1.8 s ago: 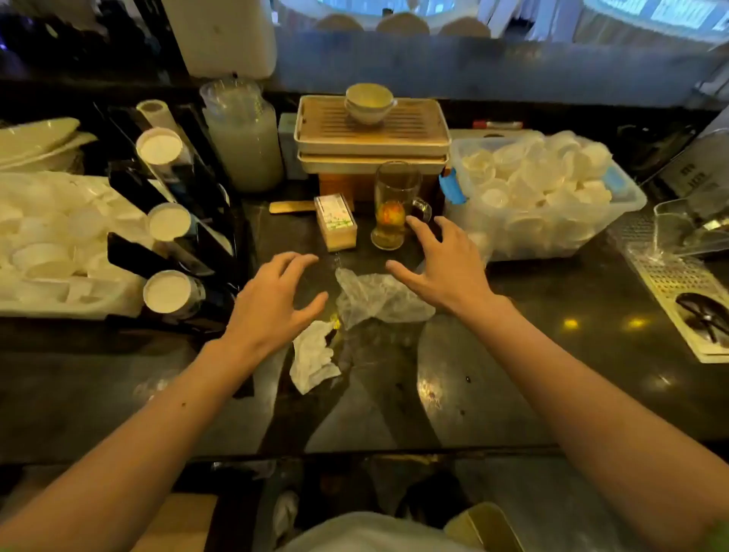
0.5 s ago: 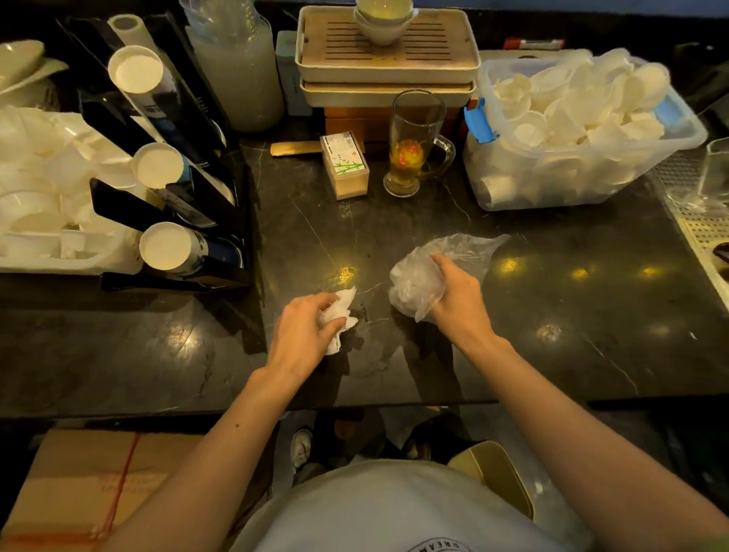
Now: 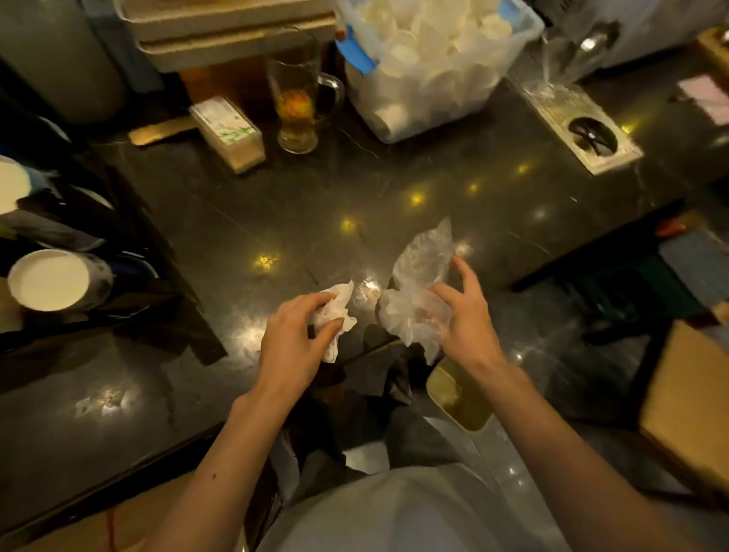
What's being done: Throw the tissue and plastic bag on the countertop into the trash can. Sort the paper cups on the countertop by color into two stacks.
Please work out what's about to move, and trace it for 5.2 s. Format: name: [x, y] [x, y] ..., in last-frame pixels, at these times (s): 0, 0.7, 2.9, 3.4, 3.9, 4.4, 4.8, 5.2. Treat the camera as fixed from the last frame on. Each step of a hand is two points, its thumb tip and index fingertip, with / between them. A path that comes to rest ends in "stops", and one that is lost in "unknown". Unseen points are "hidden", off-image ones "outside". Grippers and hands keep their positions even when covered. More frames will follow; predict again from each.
crumpled white tissue: [335, 316] [501, 386] [436, 385] [434, 378] [434, 378] [434, 378] hidden hidden
clear plastic bag: [417, 290] [548, 395] [460, 395] [457, 394] [457, 394] [457, 394] hidden hidden
left hand: [340, 320]/[333, 295] [522, 400]/[518, 378] [446, 383]/[443, 371] [471, 387]/[467, 380] [532, 386]/[524, 373] outside outside outside
right hand: [419, 318]/[419, 300] [574, 422]/[579, 386] [464, 404]/[465, 391] [478, 397]/[482, 386] [560, 400]/[567, 387] outside outside unknown

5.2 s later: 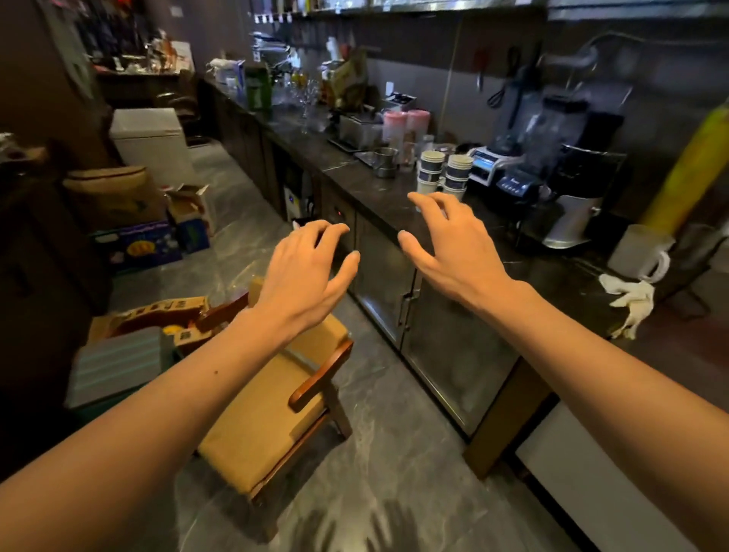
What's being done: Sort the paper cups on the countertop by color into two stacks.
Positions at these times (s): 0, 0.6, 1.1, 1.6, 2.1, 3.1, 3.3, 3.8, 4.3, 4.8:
nested white paper cups: [459, 163] [459, 163] [459, 163] [459, 163] [458, 159] [470, 135] [482, 128] [479, 182] [479, 198] [475, 188]
left hand: [353, 254]/[341, 230] [403, 181]/[398, 171] [443, 167]/[440, 161] [454, 174]/[445, 163] [457, 174]/[451, 164] [460, 176]/[455, 167] [459, 177]/[454, 167] [459, 178]/[454, 167] [459, 181]/[454, 166] [457, 185]/[454, 172]
right hand: [403, 231]/[415, 192] [429, 172]/[439, 153] [461, 160]/[473, 149] [459, 161]/[478, 153] [455, 163]/[474, 161] [478, 136]/[493, 131] [490, 126]/[513, 129] [476, 187]/[502, 187] [472, 206]/[503, 200] [451, 168]/[478, 162]

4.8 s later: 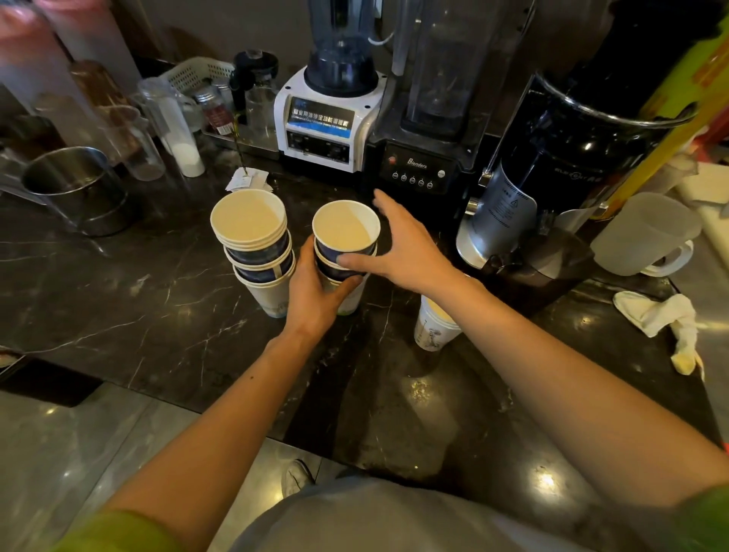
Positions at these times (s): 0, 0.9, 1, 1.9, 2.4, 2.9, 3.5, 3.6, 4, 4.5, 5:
blue paper cup: [345, 237] [540, 247] [561, 265] [543, 339] [546, 339] stops
blue paper cup: [335, 272] [335, 272] [335, 272] [335, 272] [335, 272] [377, 283] [426, 241] [428, 245] [451, 245] [478, 256] [498, 239]
white paper cup: hidden [387, 251] [387, 251] [387, 251] [387, 251] [390, 255] [455, 215] [461, 216] [511, 203] [537, 215] [570, 204]
left hand: [362, 277]/[325, 230] [383, 285]/[353, 238] [391, 286]/[360, 239] [392, 288]/[363, 242] [401, 294]/[374, 244] [397, 294]/[371, 243] [402, 296]/[380, 245] [403, 297]/[378, 243] [418, 297]/[383, 228] [467, 305]/[454, 235] [488, 290]/[472, 216]
right hand: [338, 259]/[376, 191] [570, 236]/[625, 199] [591, 257]/[645, 221] [535, 336]/[589, 303] [523, 336]/[587, 290] [381, 293]/[410, 231] [439, 239]/[465, 204] [450, 237]/[473, 208] [509, 227]/[525, 212] [544, 243]/[552, 222] [580, 221]/[560, 211]

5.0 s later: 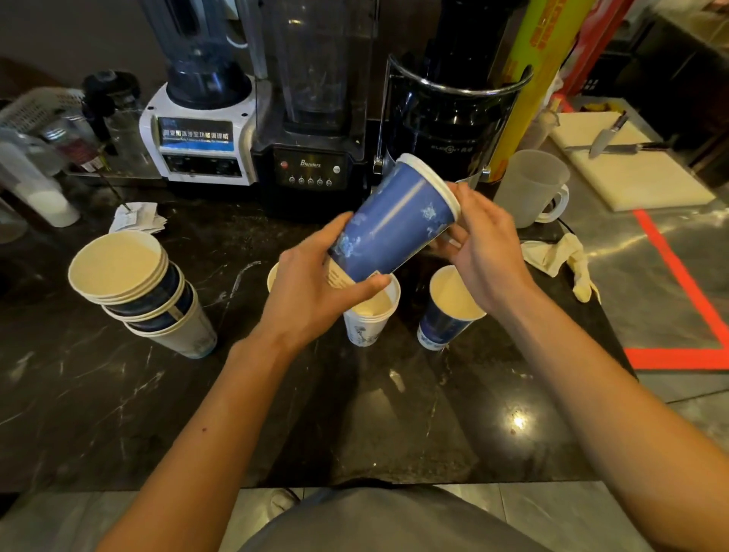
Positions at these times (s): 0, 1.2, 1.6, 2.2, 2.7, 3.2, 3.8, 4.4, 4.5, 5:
nested white paper cups: [370, 315] [370, 315] [370, 315] [370, 315] [370, 315] [370, 315] [370, 315] [370, 315] [370, 335] [280, 335]
blue paper cup: [449, 310] [449, 310] [449, 310] [449, 310] [449, 310] [449, 310] [425, 322] [419, 324] [415, 324] [347, 307]
blue paper cup: [387, 228] [277, 274] [291, 272] [361, 260] [505, 222] [461, 292] [445, 297] [433, 295] [430, 294] [347, 271]
white paper cup: [432, 183] [396, 207] [365, 273] [377, 286] [377, 286] [377, 286] [377, 286] hidden hidden hidden
nested white paper cups: [275, 279] [275, 279] [275, 279] [275, 279] [275, 279] [299, 291] [327, 224] [373, 289] [370, 290] [268, 291]
left hand: [384, 281]/[354, 211] [289, 312]/[256, 265] [310, 309]/[268, 263] [364, 311]/[332, 253] [336, 297]/[290, 235] [315, 312]/[271, 265] [344, 265]/[294, 202] [384, 321]/[351, 265] [380, 324]/[344, 261] [290, 316]/[238, 266]
right hand: [451, 195]/[433, 189] [459, 185]/[449, 192] [382, 288]/[383, 288] [387, 273]/[406, 208] [526, 220]/[571, 185] [453, 307]/[487, 255] [432, 324]/[466, 269] [420, 322]/[454, 271] [416, 320]/[447, 271] [340, 299]/[362, 245]

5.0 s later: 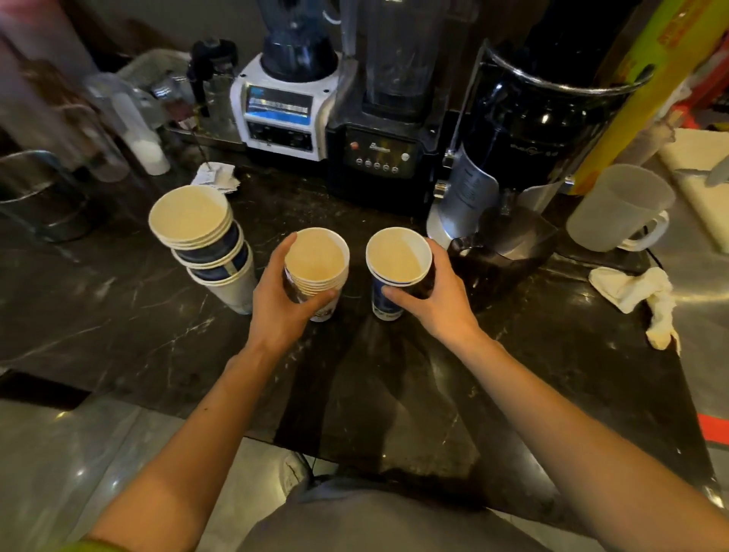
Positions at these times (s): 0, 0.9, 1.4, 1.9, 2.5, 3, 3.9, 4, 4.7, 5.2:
blue paper cup: [390, 296] [374, 295] stops
blue paper cup: [398, 261] [370, 257] [370, 257] [370, 257] [370, 257] [370, 257] [370, 257] [370, 257] [370, 257] hidden
nested white paper cups: [317, 264] [276, 268] [276, 268] [276, 268] [276, 268] hidden hidden hidden hidden hidden
nested white paper cups: [190, 216] [190, 216] [190, 214] [195, 151] [300, 209] [295, 258] stops
blue paper cup: [211, 248] [211, 248] [211, 248] [211, 248] [211, 248] [211, 248] [302, 155] [329, 167] [360, 218] [256, 252]
left hand: [333, 293]/[295, 236] [226, 279]/[169, 259] [223, 254]/[181, 212] [227, 255]/[176, 207] [226, 258]/[181, 214] [225, 259]/[182, 217] [244, 264]/[199, 221] [250, 263]/[206, 221] [255, 262]/[214, 221] [256, 264]/[210, 223]
right hand: [384, 287]/[418, 237] [248, 254]/[274, 186] [178, 241]/[207, 170] [202, 115]/[242, 92] [305, 201]/[343, 155] [256, 267]/[279, 186] [340, 130]/[386, 93] [374, 135]/[423, 104] [376, 228]/[410, 172] [276, 232]/[296, 162]

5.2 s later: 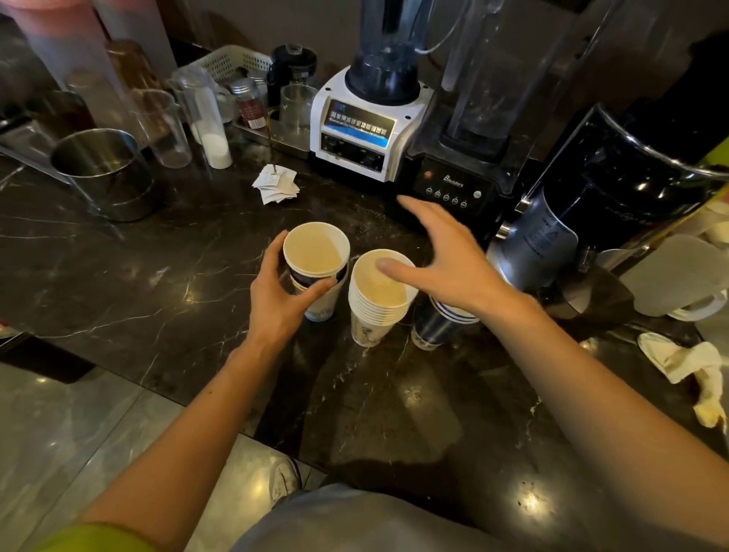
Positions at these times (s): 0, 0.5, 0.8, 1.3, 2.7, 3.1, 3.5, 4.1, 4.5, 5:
blue paper cup: [316, 257] [312, 255] [318, 256] [313, 254] [320, 261] [314, 252] [442, 176] [511, 259] [471, 291] [457, 293]
nested white paper cups: [321, 304] [321, 304] [321, 304] [321, 304] [321, 304] [321, 304] [319, 279] [402, 206] [407, 273] [404, 280]
left hand: [331, 283]/[289, 234] [334, 286]/[301, 237] [338, 287]/[306, 237] [336, 286]/[305, 236] [335, 287]/[302, 238] [332, 300]/[303, 252] [325, 294]/[295, 247] [383, 230]/[338, 160] [397, 299]/[367, 231] [394, 316]/[364, 239]
right hand: [376, 261]/[400, 192] [304, 268]/[307, 201] [307, 278]/[315, 212] [304, 267]/[312, 202] [330, 279]/[342, 199] [301, 265]/[309, 210] [453, 172]/[485, 108] [503, 263]/[532, 203] [455, 311]/[480, 251] [438, 321]/[490, 259]

